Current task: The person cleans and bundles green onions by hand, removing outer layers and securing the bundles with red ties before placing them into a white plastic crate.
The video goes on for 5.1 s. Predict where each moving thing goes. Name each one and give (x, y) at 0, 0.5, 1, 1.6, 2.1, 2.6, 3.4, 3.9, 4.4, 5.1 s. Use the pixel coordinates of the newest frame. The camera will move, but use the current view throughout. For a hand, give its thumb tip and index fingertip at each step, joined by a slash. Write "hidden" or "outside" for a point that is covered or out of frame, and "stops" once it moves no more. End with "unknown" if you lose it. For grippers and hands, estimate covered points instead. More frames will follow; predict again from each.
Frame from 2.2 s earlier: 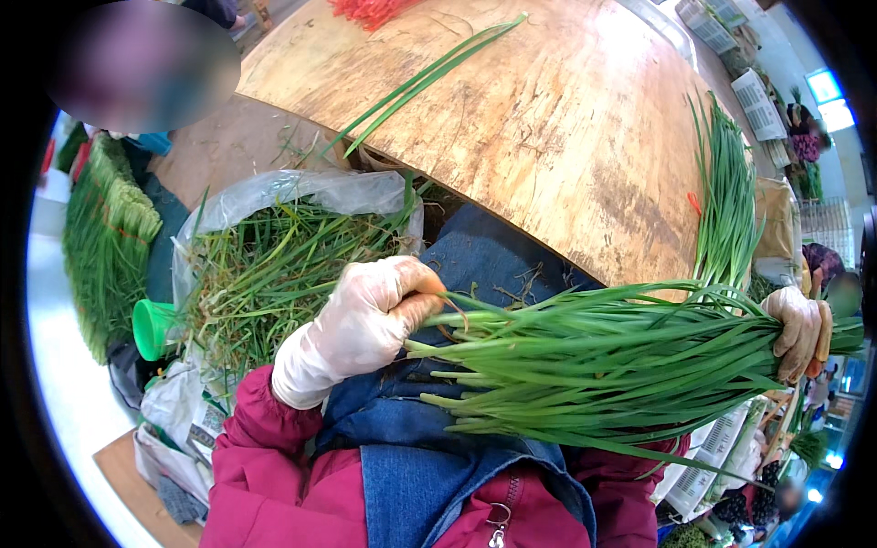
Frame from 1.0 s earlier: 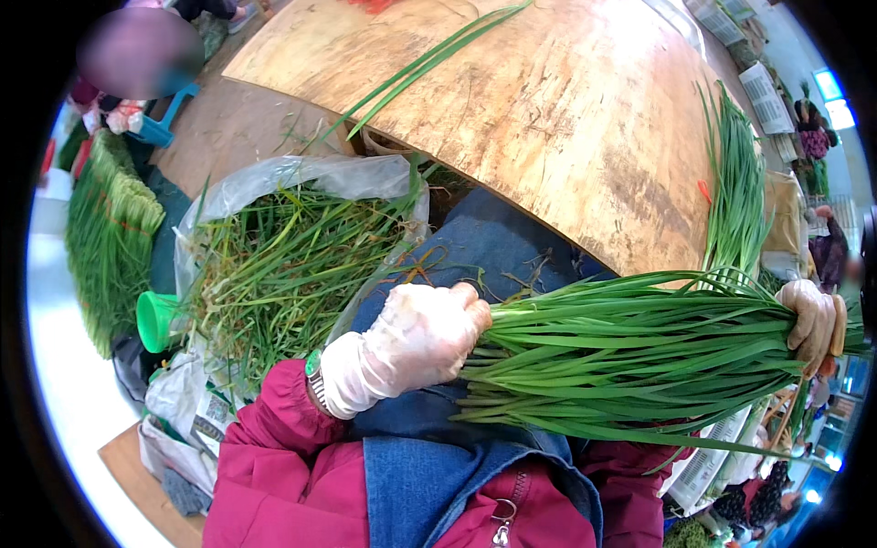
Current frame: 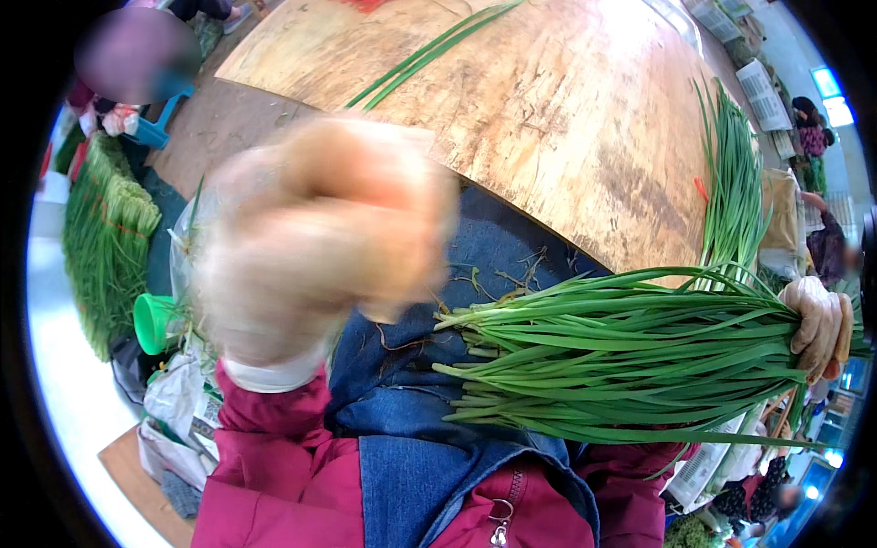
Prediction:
large bunch of green onions: (633, 356) (638, 367) (628, 176) (546, 151) (546, 151) (546, 151) (546, 151) (546, 151) (543, 158) (550, 165)
left hand: (397, 224)/(400, 266) (539, 279)/(557, 201) (483, 269)/(525, 223) (355, 168)/(414, 195) (338, 167)/(400, 195) (163, 282)/(185, 287) (460, 268)/(454, 275) (468, 234)/(479, 213) (257, 100)/(271, 96) (407, 163)/(410, 155)
right hand: (829, 381)/(830, 367) (848, 393)/(850, 385) unknown

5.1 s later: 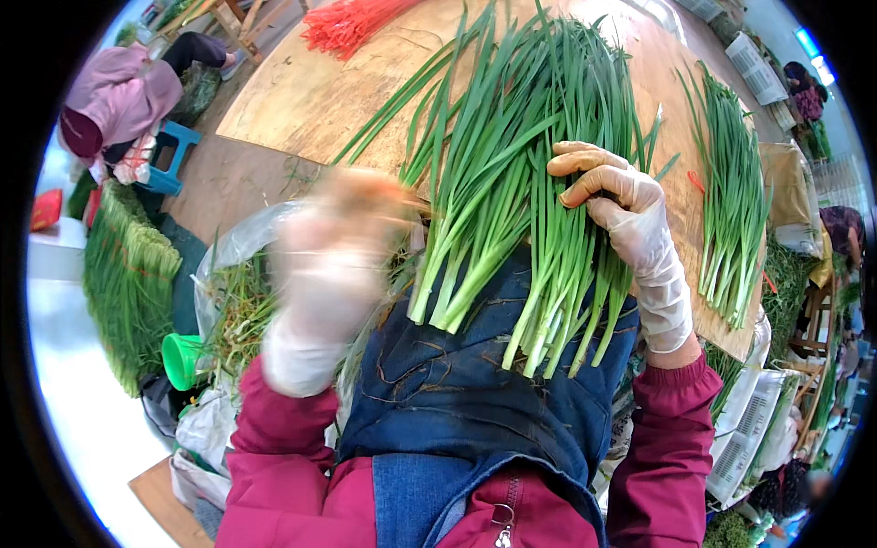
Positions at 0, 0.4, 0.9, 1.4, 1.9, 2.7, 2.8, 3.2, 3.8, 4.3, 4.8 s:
left hand: (391, 207)/(394, 198) (280, 292)/(274, 275) (416, 262)/(400, 234) (403, 239)/(400, 230) (233, 297)/(224, 280) (284, 384)/(281, 381) (269, 374)/(266, 368) (456, 333)/(456, 311) (476, 302)/(472, 309) (491, 313)/(478, 316) (208, 348)/(205, 352)
right hand: (597, 207)/(580, 205) (524, 194)/(515, 150) (549, 204)/(538, 184) (512, 176)/(473, 145) (468, 177)/(452, 164) (456, 172)/(448, 161) (456, 171)/(449, 159) (461, 154)/(447, 116) (535, 243)/(535, 250) (511, 227)/(508, 235) (511, 221)/(511, 223)

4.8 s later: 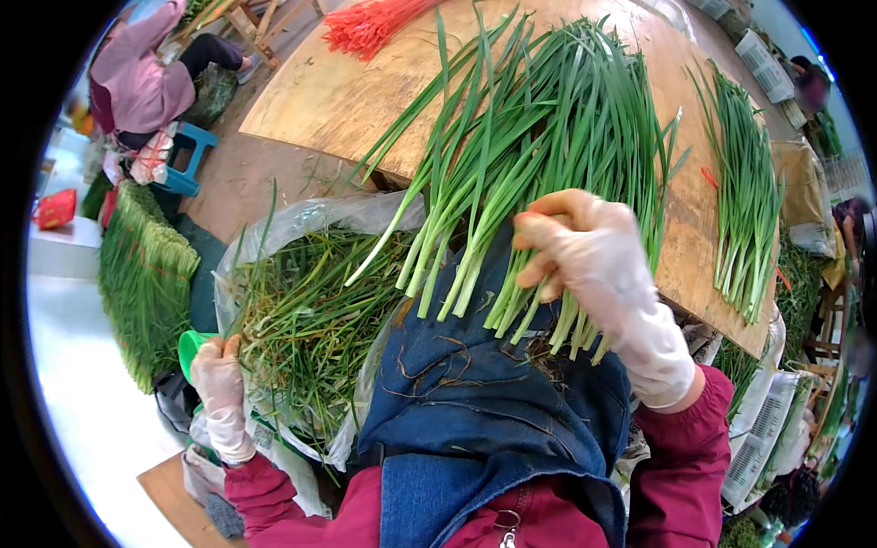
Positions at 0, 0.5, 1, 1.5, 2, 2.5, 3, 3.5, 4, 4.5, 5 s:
large bunch of green onions: (541, 175) (554, 175) (562, 182) (559, 183) (557, 175) (560, 174) (585, 181) (563, 177) (559, 168) (549, 166) (554, 171)
left hand: (232, 339)/(229, 343) (483, 268)/(492, 245) (560, 304)/(581, 286) (308, 335)/(304, 328) (507, 267)/(514, 261) (323, 288)/(327, 268) (483, 139)/(484, 136) (339, 289)/(325, 259) (436, 207)/(418, 169) (458, 253)/(461, 233) (526, 287)/(531, 268)
right hand: (535, 214)/(534, 217) (589, 238)/(618, 203) (627, 240)/(632, 216) (612, 243)/(628, 212) (615, 247)/(632, 209) (629, 245)/(638, 209) (672, 261)/(681, 218) (660, 262)/(670, 232) (610, 249)/(664, 215) (582, 248)/(655, 189) (624, 260)/(659, 223)

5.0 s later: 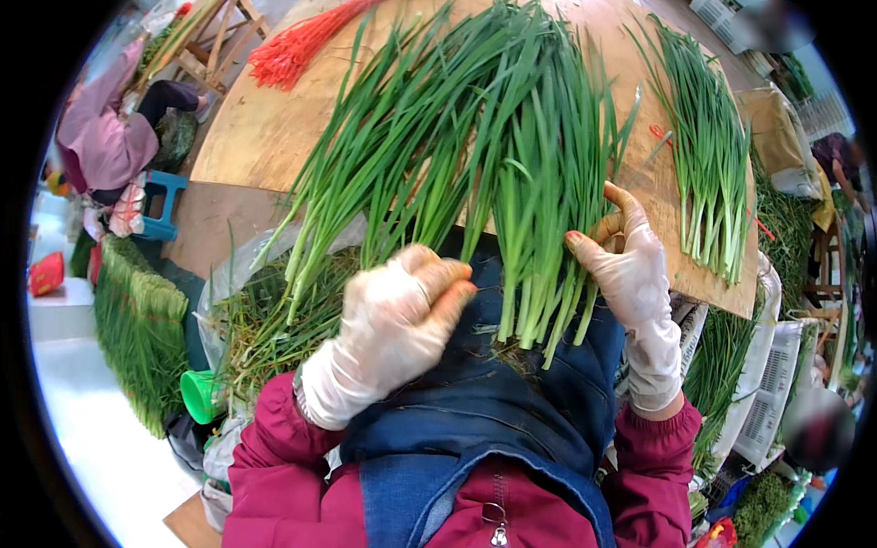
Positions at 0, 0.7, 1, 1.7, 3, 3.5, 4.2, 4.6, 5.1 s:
large bunch of green onions: (473, 162) (494, 162) (494, 156) (510, 162) (490, 161) (493, 160) (490, 164) stops
left hand: (458, 287)/(458, 268) (496, 304)/(523, 278) (428, 248)/(436, 214) (562, 316)/(558, 310) (244, 312)/(230, 305) (482, 289)/(470, 264) (450, 292)/(446, 259) (484, 300)/(485, 288) (507, 289)/(502, 292)
right hand: (571, 239)/(608, 193) (586, 238)/(647, 196) (582, 245)/(620, 199) (594, 247)/(611, 206) (616, 314)/(605, 296) (543, 287)/(602, 229) (499, 272)/(532, 236) (520, 274)/(529, 246) (516, 273)/(523, 256)

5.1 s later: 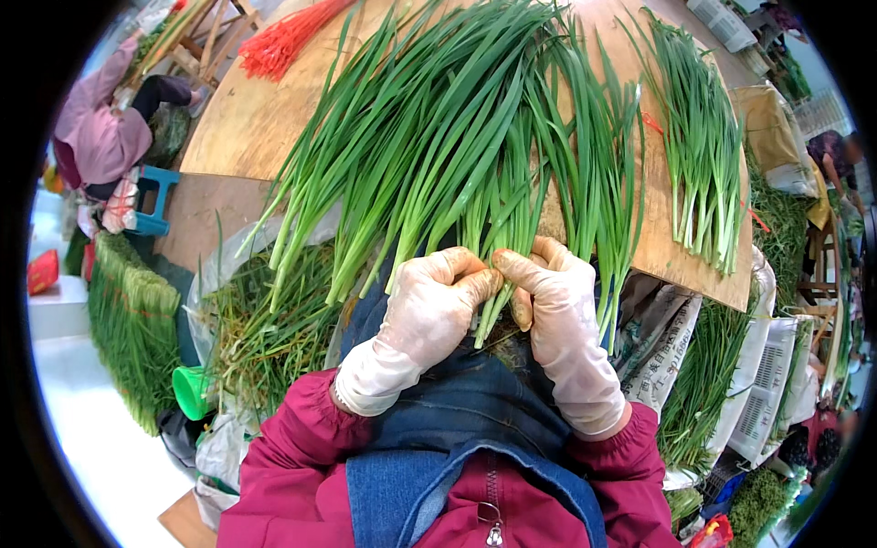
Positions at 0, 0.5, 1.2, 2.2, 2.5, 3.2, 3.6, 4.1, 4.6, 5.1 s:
left hand: (493, 276)/(488, 281) (377, 408)/(364, 409) (447, 251)/(442, 234) (323, 363)/(310, 341) (478, 324)/(464, 285) (424, 284)/(436, 283) (400, 294)/(393, 275) (411, 291)/(408, 272) (442, 299)/(448, 277) (416, 305)/(398, 282)
right hand: (502, 260)/(509, 244) (520, 256)/(522, 242) (486, 263)/(477, 253) (471, 253)/(463, 255) (475, 260)/(473, 254) (452, 260)/(451, 245) (463, 267)/(462, 254) (481, 281)/(469, 260) (471, 276)/(470, 265) (476, 278)/(472, 254)

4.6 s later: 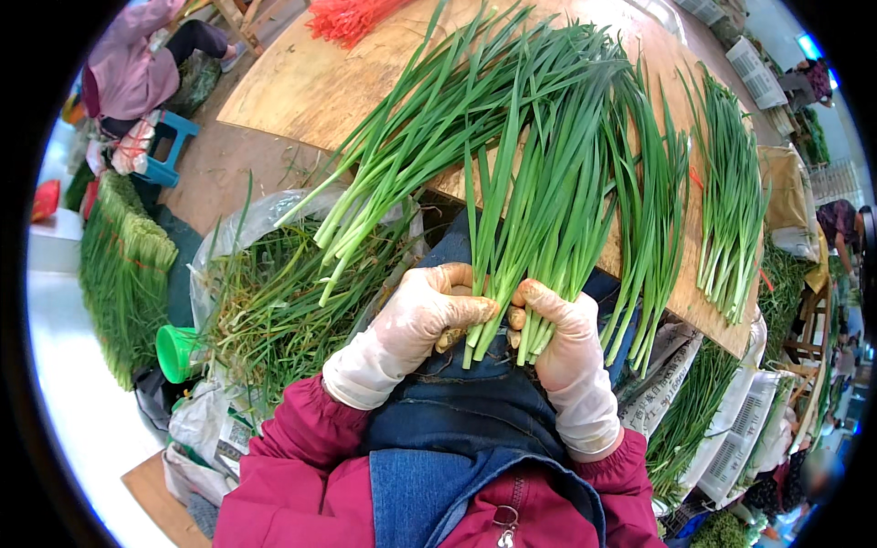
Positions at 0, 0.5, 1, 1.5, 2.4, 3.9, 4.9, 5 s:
left hand: (497, 307)/(498, 286) (471, 309)/(456, 283) (505, 298)/(497, 310) (442, 281)/(434, 293) (508, 311)/(498, 312) (503, 294)/(503, 289) (490, 284)/(510, 249) (490, 285)/(509, 251)
right hand: (527, 290)/(522, 278) (531, 293)/(523, 267) (528, 295)/(526, 288) (532, 293)/(531, 271) (511, 286)/(513, 280) (523, 305)/(513, 284) (506, 319)/(513, 289) (505, 319)/(513, 290)

